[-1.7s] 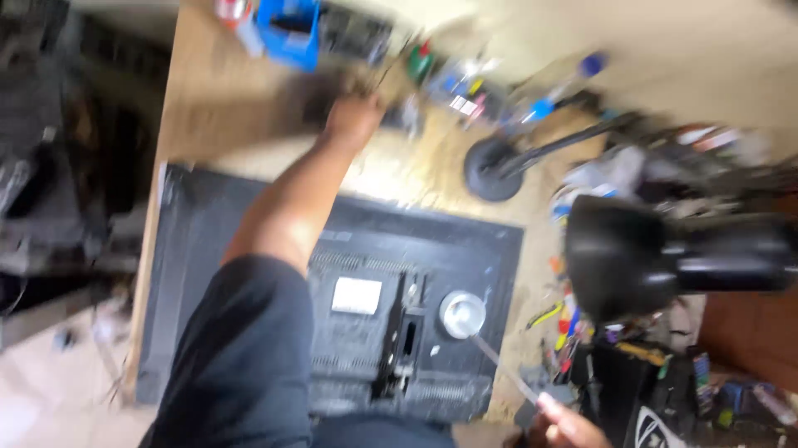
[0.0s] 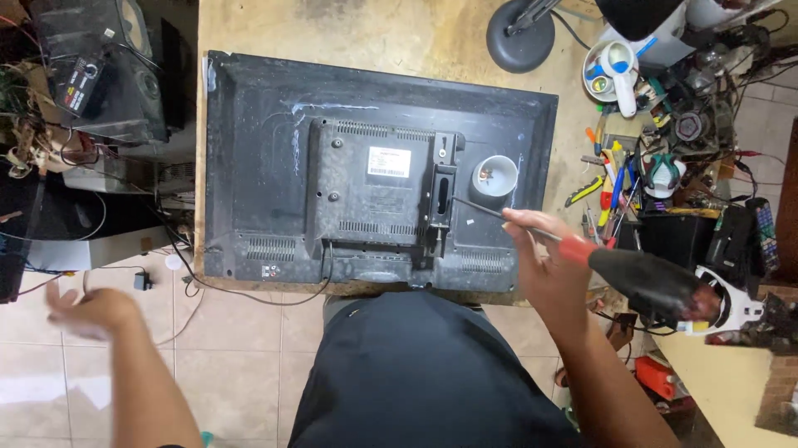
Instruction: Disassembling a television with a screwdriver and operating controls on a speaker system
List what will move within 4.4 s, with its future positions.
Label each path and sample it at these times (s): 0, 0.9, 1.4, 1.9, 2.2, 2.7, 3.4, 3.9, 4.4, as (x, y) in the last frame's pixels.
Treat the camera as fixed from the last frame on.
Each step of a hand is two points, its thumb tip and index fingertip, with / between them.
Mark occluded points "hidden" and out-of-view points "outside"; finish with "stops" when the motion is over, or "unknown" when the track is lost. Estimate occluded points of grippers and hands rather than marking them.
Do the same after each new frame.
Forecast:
long screwdriver with black and red handle: (580, 251) (517, 213) (504, 211) (522, 247) (517, 238) (511, 226) (510, 202) (492, 204) (501, 219)
left hand: (74, 293)/(64, 290) (449, 210)/(458, 206) (442, 211)/(451, 208) (434, 220)/(449, 214) (433, 221)/(451, 197) (468, 221)/(478, 226) (481, 220)/(488, 213) (462, 212)/(463, 207) (461, 217)/(460, 212)
right hand: (511, 228)/(511, 216) (480, 214)/(486, 215) (476, 215)/(483, 212) (481, 247)/(555, 258) (560, 260)/(505, 275) (561, 260)/(538, 230) (501, 220)/(506, 232) (477, 227)/(491, 230) (465, 230)/(476, 223)

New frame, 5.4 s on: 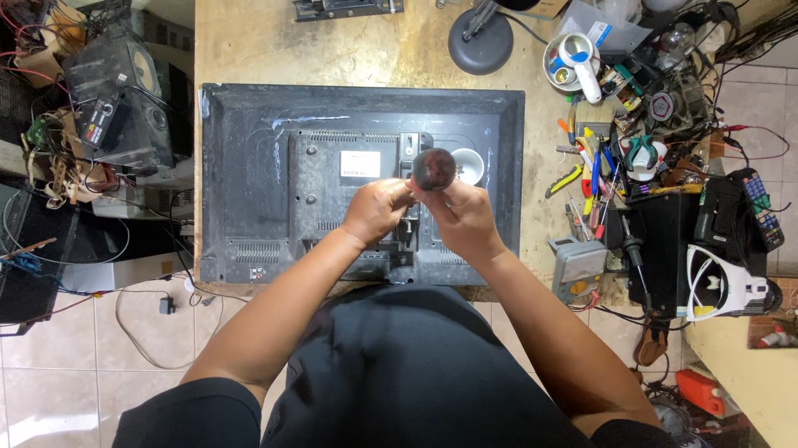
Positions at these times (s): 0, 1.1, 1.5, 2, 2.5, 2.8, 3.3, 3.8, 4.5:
long screwdriver with black and red handle: (430, 174) (464, 113) (458, 126) (458, 139) (452, 156) (449, 161) (445, 170) (443, 178) (450, 174)
left hand: (411, 199)/(412, 196) (427, 184)/(429, 183) (428, 188)/(418, 186) (420, 189)/(418, 188) (420, 197)/(419, 197) (420, 194)/(415, 198) (416, 200)/(414, 200) stops
right hand: (424, 191)/(421, 196) (430, 149)/(430, 144) (425, 164)/(424, 157) (422, 167)/(418, 160) (419, 179)/(416, 174) (418, 180)/(417, 179) (415, 188)/(415, 190) (417, 189)/(418, 191) (416, 187)/(412, 186)

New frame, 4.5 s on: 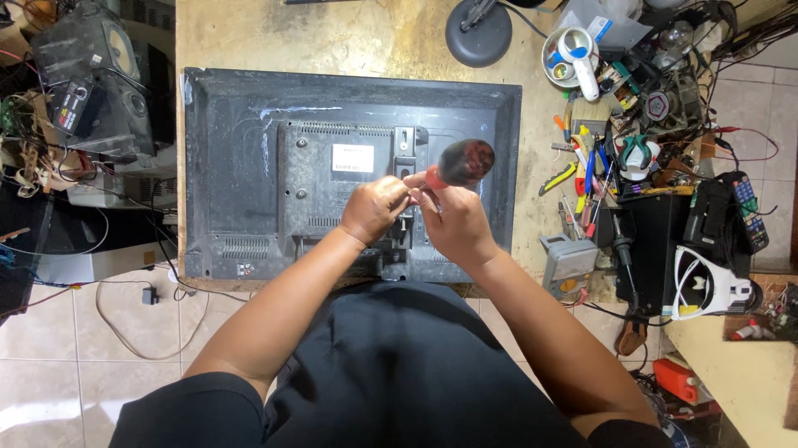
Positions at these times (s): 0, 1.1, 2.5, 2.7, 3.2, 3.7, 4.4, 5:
long screwdriver with black and red handle: (446, 173) (525, 171) (519, 152) (475, 131) (455, 114) (437, 105) (435, 102) (433, 100)
left hand: (409, 196)/(409, 195) (439, 184)/(440, 180) (404, 176)/(398, 144) (415, 148)/(420, 139) (413, 140)/(419, 137) (411, 140)/(418, 136) (410, 140)/(407, 148) (430, 137)/(429, 117)
right hand: (411, 188)/(408, 186) (454, 180)/(458, 176) (452, 145)/(453, 141) (429, 131)/(432, 130) (414, 125)/(422, 121) (388, 109)/(446, 27) (413, 106)/(400, 108) (468, 84)/(438, 79)

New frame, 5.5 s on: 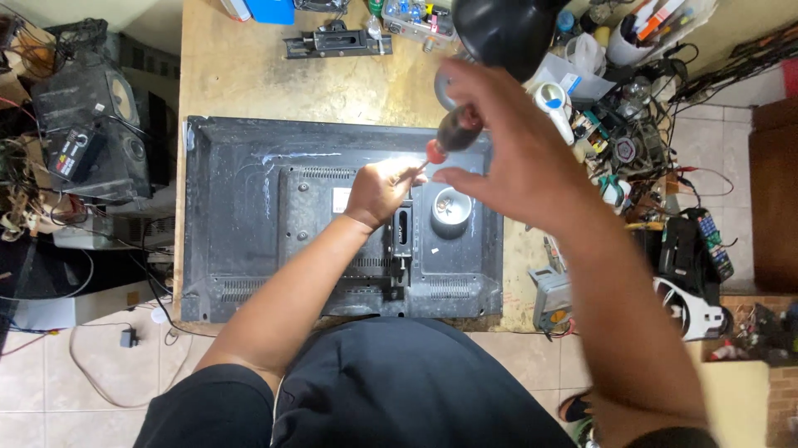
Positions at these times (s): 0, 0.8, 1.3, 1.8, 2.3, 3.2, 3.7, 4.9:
long screwdriver with black and red handle: (440, 147) (441, 147) (442, 148) (446, 142) (463, 143) (474, 166) (625, 216) (493, 260)
black metal mounting bracket: (403, 229) (403, 229) (403, 229) (403, 229) (403, 229) (403, 229) (403, 229) (310, 177)
left hand: (420, 177)/(423, 170) (419, 177)/(416, 180) (411, 183)/(413, 190) (402, 182)/(405, 177) (396, 194)/(396, 193) (401, 192)/(399, 191) (438, 197)/(436, 190) (317, 195)/(301, 173)
right hand: (437, 180)/(434, 84) (414, 170)/(412, 162) (416, 162)/(411, 156) (422, 163)/(422, 156) (431, 165)/(426, 154) (440, 174)/(442, 175) (547, 194)/(550, 189) (449, 243)/(449, 241)

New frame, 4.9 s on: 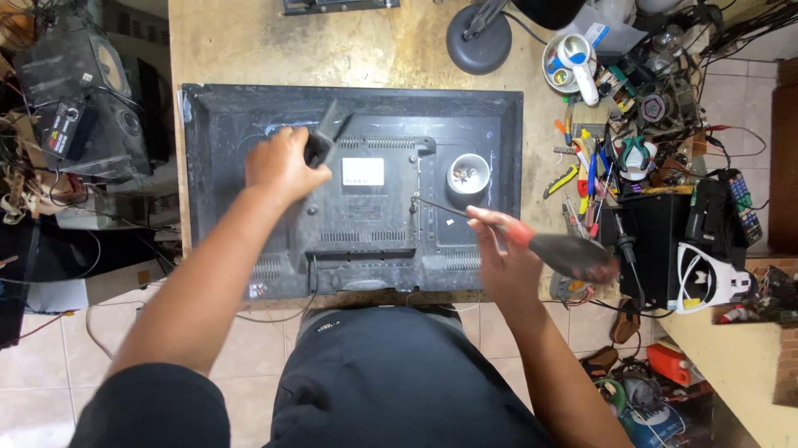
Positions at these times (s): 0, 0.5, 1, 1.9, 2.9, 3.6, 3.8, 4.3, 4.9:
long screwdriver with black and red handle: (521, 235) (598, 323) (616, 361) (616, 276) (538, 202) (538, 173) (543, 179) stops
black metal mounting bracket: (317, 152) (304, 51) (340, 26) (352, 24) stops
left hand: (324, 170)/(306, 148) (316, 61)/(327, 44) (368, 28)/(370, 25) (470, 189)/(484, 177) (327, 299)/(317, 283) (246, 313)/(238, 252) (235, 305)/(237, 248) stops
right hand: (470, 217)/(470, 215) (514, 241)/(510, 227) (538, 231)/(531, 224) (578, 210)/(590, 208) (558, 193)/(548, 186) (514, 212)/(514, 205) (470, 301)/(466, 249) (462, 294)/(459, 241) (465, 296)/(460, 243)

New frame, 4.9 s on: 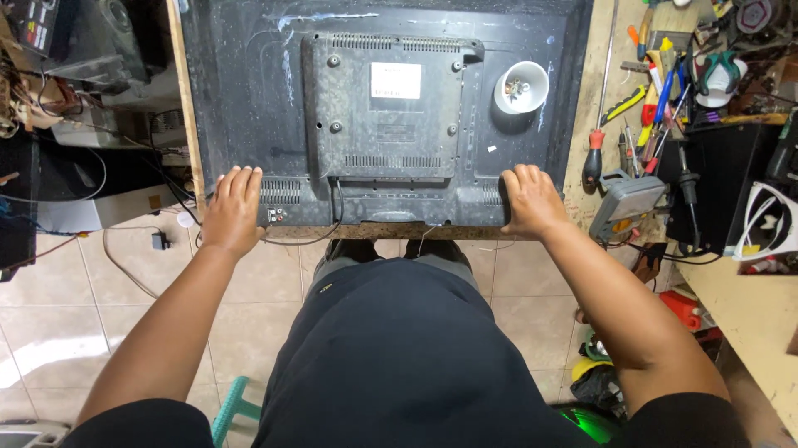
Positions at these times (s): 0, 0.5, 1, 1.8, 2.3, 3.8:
left hand: (257, 230)/(257, 173) (259, 226)/(260, 172) (260, 229)/(258, 173) (294, 229)/(292, 172) (289, 229)/(292, 173) (301, 228)/(295, 168)
right hand: (507, 234)/(507, 176) (507, 232)/(505, 176) (506, 233)/(506, 177) (488, 234)/(495, 174) (490, 230)/(491, 183) (474, 66)/(469, 49)

